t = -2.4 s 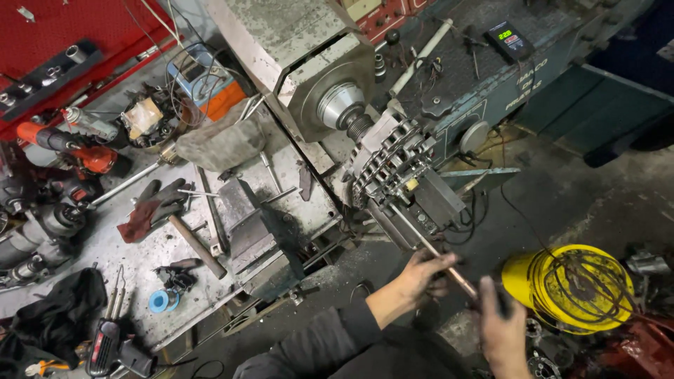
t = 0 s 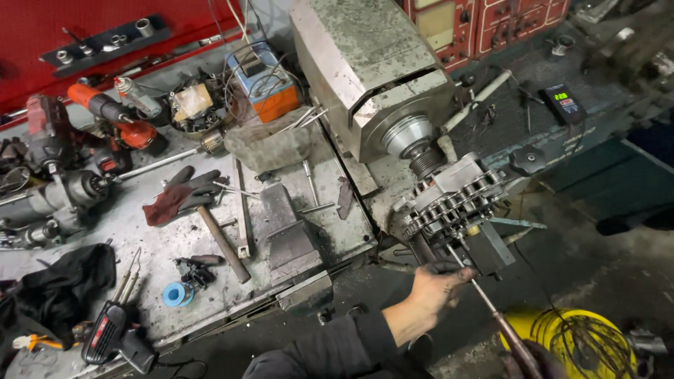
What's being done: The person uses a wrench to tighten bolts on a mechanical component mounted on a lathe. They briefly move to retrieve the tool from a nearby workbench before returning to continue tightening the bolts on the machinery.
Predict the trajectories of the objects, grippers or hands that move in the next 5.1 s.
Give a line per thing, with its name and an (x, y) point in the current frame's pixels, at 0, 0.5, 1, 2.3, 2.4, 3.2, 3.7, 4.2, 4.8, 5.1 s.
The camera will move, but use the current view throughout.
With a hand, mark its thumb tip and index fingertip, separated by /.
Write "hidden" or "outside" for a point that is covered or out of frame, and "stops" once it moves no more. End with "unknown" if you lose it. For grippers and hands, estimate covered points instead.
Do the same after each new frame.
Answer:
long nut driver with dark red handle: (494, 312) (486, 309) (493, 316) (475, 316) (478, 315) (497, 310) (506, 306) (507, 299) stops
left hand: (471, 272)/(467, 276) (466, 268)/(458, 275) (471, 281)/(461, 286) (460, 278)/(450, 282) (460, 278)/(457, 281) (477, 270)/(476, 277) (483, 262)/(485, 271) (487, 259)/(494, 270) (484, 260)/(490, 268) (485, 258)/(488, 266)

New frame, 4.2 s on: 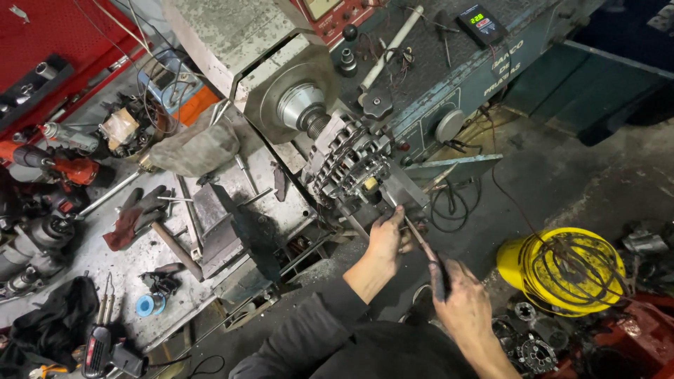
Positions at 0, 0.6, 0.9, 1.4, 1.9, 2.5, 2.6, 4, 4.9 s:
long nut driver with dark red handle: (421, 240) (418, 239) (419, 237) (428, 239) (434, 244) (435, 242) stops
left hand: (400, 205)/(411, 214) (398, 206)/(405, 214) (399, 205)/(405, 211) (408, 206)/(399, 215) (413, 216)/(420, 227) (411, 210)/(416, 216) (410, 209)/(416, 216) (425, 225)/(422, 233) (430, 238)/(433, 246)
right hand: (435, 266)/(445, 260) (434, 265)/(447, 262) (431, 266)/(444, 253) (445, 272)/(456, 257) (455, 253)/(463, 260) (454, 269)/(458, 263) (452, 267)/(458, 263) (447, 265)/(464, 252) (463, 256)/(455, 261)

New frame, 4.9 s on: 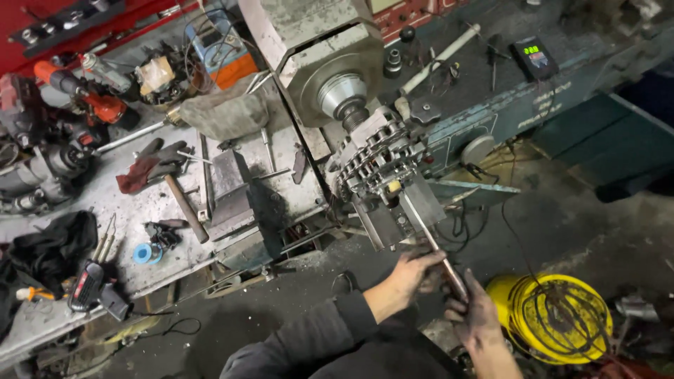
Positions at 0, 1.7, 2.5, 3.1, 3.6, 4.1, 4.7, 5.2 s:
long nut driver with dark red handle: (438, 253) (436, 258) (437, 257) (431, 251) (428, 247) (426, 271) (405, 285) (371, 272)
left hand: (438, 251)/(438, 260) (441, 261)/(433, 257) (440, 253)/(434, 259) (429, 247)/(431, 251) (430, 239)/(432, 245) (428, 249)/(440, 250) (398, 256)/(403, 274) (367, 245)/(375, 251)
right hand: (465, 277)/(455, 280) (458, 276)/(447, 281) (456, 274)/(459, 274) (450, 273)/(456, 278) (439, 269)/(446, 266) (470, 273)/(472, 261) (434, 309)/(419, 284) (414, 210)/(414, 205)

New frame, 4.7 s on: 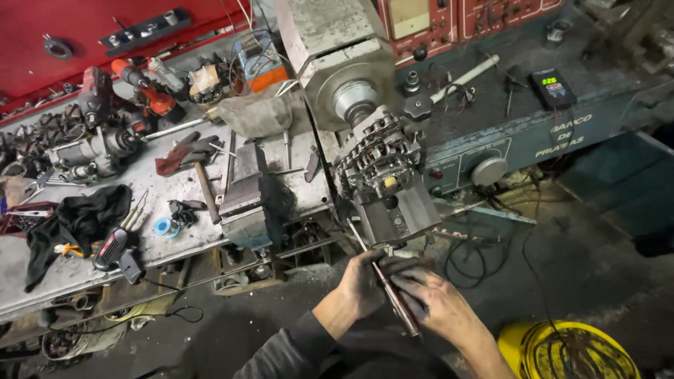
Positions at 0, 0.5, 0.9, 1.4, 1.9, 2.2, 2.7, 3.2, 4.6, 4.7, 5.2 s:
long nut driver with dark red handle: (382, 278) (355, 264) (332, 259) (330, 255) (329, 253) (353, 263) (393, 262) (403, 262) (411, 263) stops
left hand: (380, 251)/(381, 266) (355, 240)/(361, 246) (331, 238)/(337, 245) (331, 236)/(333, 243) (333, 236)/(337, 243) (362, 250)/(363, 255) (398, 230)/(404, 248) (403, 230)/(416, 245) (394, 214)/(401, 217) (395, 213)/(399, 217) (404, 216)/(405, 219)
right hand: (406, 304)/(395, 278) (404, 215)/(405, 211) (398, 205)/(401, 202) (398, 209)/(404, 212) (397, 203)/(404, 206) (400, 204)/(407, 203) (412, 279)/(418, 284) (402, 287)/(407, 280) (415, 283)/(426, 281) (412, 286)/(428, 277) (420, 279)/(426, 274)

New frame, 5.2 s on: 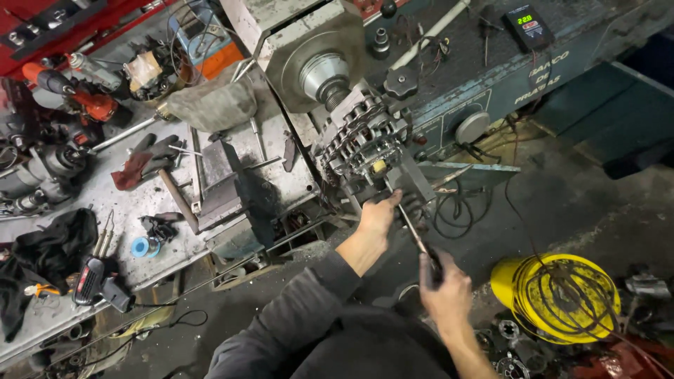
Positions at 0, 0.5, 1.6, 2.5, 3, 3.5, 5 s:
left hand: (399, 191)/(399, 194) (394, 196)/(392, 197) (421, 227)/(416, 225) (403, 221)/(408, 218) (379, 196)/(383, 200) (383, 191)/(382, 187) (394, 198)/(388, 192)
right hand: (427, 256)/(432, 249) (428, 258)/(432, 250) (434, 265)/(441, 266) (440, 257)/(429, 260) (435, 262)/(432, 265) (441, 253)/(431, 251) (429, 265)/(442, 250)

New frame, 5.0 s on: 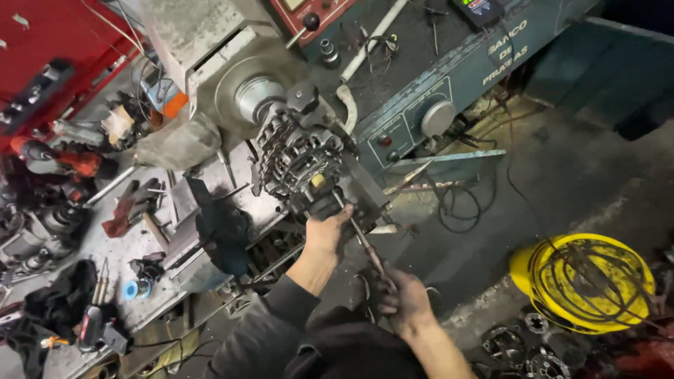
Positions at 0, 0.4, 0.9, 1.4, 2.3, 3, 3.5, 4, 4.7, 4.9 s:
long nut driver with dark red handle: (366, 244) (367, 249) (369, 248) (370, 254) (369, 251) (358, 270) (367, 252) (370, 257) (370, 256) (368, 251)
left hand: (352, 209)/(348, 204) (351, 207)/(345, 202) (346, 207)/(343, 204) (348, 211)/(355, 212) (346, 204)/(353, 206) (341, 209)/(346, 214) (331, 200)/(338, 198) (328, 217)/(335, 206) (349, 207)/(351, 205) (345, 201)/(345, 200)
right hand: (373, 275)/(387, 259) (396, 265)/(389, 263) (376, 277)/(382, 270) (387, 267)/(381, 271) (383, 268)/(395, 273) (387, 294)/(379, 302) (374, 277)/(386, 259) (394, 274)/(397, 281) (391, 275)/(392, 281) (388, 262)/(378, 275)

